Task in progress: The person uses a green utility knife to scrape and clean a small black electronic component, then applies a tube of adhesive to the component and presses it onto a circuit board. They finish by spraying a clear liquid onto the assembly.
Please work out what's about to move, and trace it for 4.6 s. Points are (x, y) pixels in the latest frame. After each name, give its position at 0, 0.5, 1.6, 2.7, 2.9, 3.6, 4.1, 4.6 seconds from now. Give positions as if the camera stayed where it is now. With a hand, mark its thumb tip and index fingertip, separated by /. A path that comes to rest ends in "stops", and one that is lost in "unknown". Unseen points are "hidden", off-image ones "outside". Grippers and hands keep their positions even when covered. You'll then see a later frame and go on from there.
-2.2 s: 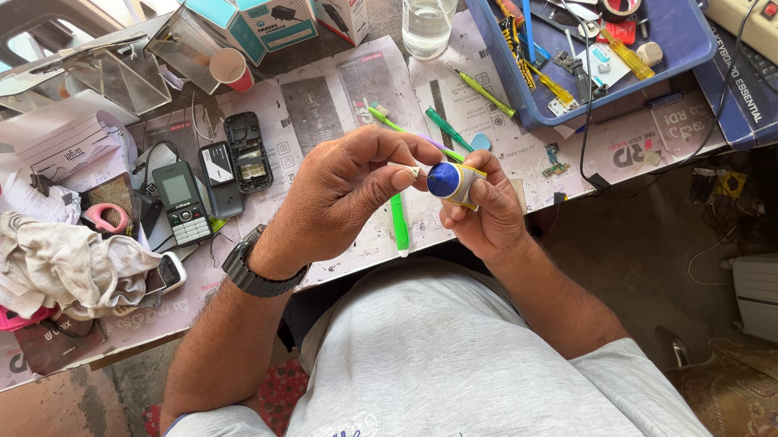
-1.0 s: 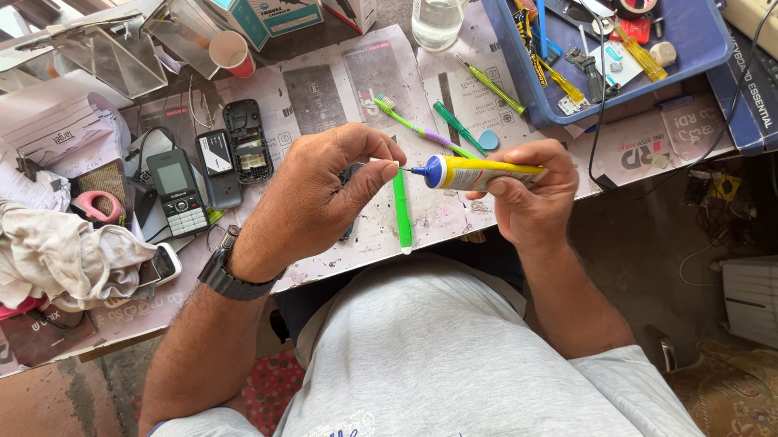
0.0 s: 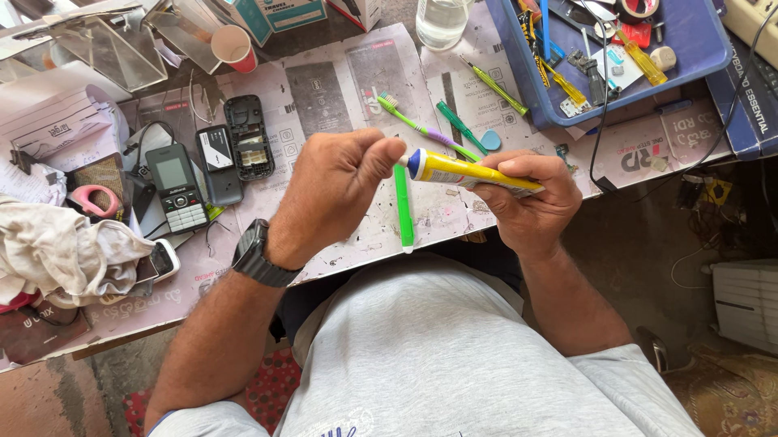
yellow adhesive tube: (472, 174) (471, 163) (562, 42) (601, 40) stops
small white tube cap: (402, 159) (390, 149) hidden hidden hidden hidden hidden hidden
phone circuit board with black speaker: (343, 215) (343, 215) (343, 215) (334, 197) stops
left hand: (406, 155)/(390, 169) (401, 151)/(389, 149) (312, 180)/(298, 148) (320, 184)/(333, 166) (320, 186)/(331, 166) (335, 168)/(331, 168) (334, 170)/(331, 172) (329, 171)/(330, 171)
right hand: (483, 189)/(509, 167) (481, 181)/(497, 155) (575, 68)/(590, 48) (366, 188)/(360, 158) (365, 189)/(359, 159) (365, 189)/(361, 160) (363, 192)/(360, 164) (362, 191)/(361, 167)

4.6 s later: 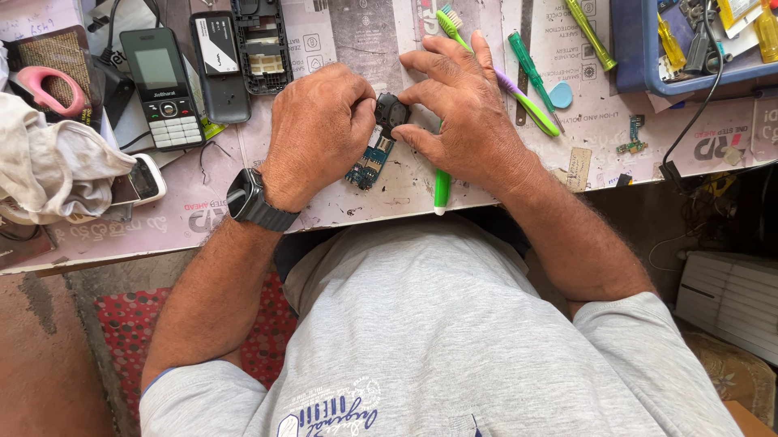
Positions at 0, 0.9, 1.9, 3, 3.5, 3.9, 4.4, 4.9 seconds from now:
phone circuit board with black speaker: (378, 141) (376, 142) (369, 141) (357, 143) (356, 143) (360, 142) (352, 153) (352, 151)
left hand: (367, 105)/(367, 104) (370, 104)/(366, 106) (368, 181)/(340, 126) (366, 183)/(332, 126) (378, 189)/(334, 129) (378, 184)/(330, 126) (320, 114)/(342, 105) (328, 118)/(346, 117)
right hand: (398, 135)/(403, 105) (396, 137)/(401, 103) (414, 121)/(424, 90) (379, 135)/(386, 92) (373, 135)/(378, 90) (376, 135)/(380, 89) (381, 148)/(379, 89) (384, 148)/(381, 93)

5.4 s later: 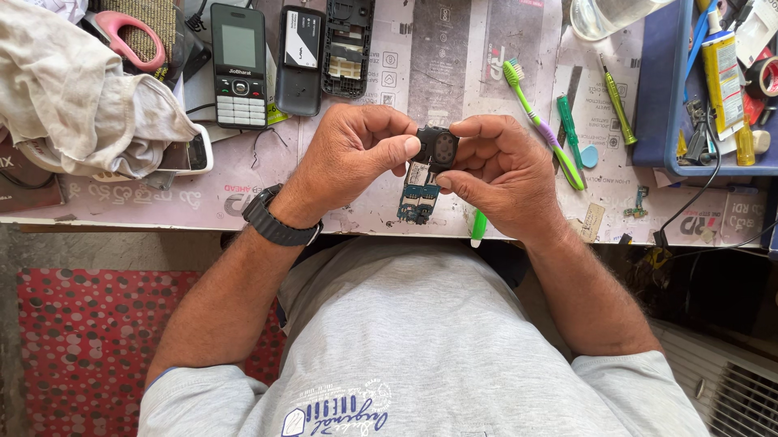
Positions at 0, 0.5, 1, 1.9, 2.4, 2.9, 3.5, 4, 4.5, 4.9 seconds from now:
phone circuit board with black speaker: (425, 174) (423, 174) (417, 174) (415, 164) stops
left hand: (415, 146)/(422, 143) (413, 147)/(419, 146) (402, 140)/(414, 145) (411, 144)/(406, 146) (408, 140)/(405, 136) (405, 141)/(403, 138) (397, 137)/(408, 137) (392, 128)/(412, 138) (390, 125)/(411, 137) (396, 135)/(412, 138)
right hand: (444, 179)/(455, 133) (441, 181)/(451, 134) (436, 179)/(446, 133) (430, 173)/(440, 131) (427, 169)/(436, 129) (426, 168)/(435, 129) (431, 168)/(442, 124) stops

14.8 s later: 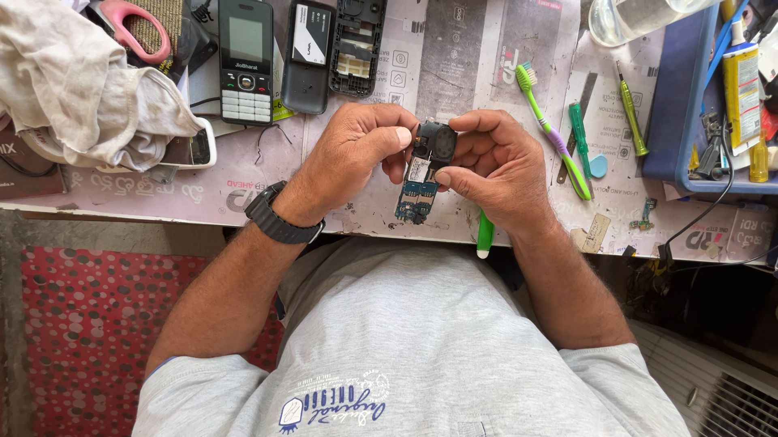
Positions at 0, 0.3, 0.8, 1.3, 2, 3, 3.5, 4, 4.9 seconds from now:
phone circuit board with black speaker: (424, 171) (424, 171) (424, 171) (420, 173) (423, 170) (422, 171) (439, 164) (451, 169) (436, 160)
left hand: (403, 133)/(424, 147) (403, 135)/(425, 147) (416, 138)/(425, 146) (415, 143)/(423, 148) (401, 123)/(425, 144) (414, 137)/(423, 147) (400, 136)/(426, 145) (440, 152)/(448, 151) (428, 141)/(433, 142)
right hand: (442, 173)/(455, 125) (442, 173)/(454, 124) (441, 173)/(454, 125) (438, 178)/(452, 129) (441, 173)/(453, 126) (439, 174)/(451, 126) (459, 166)/(473, 112) (466, 170)/(488, 119) (458, 156)/(457, 112)

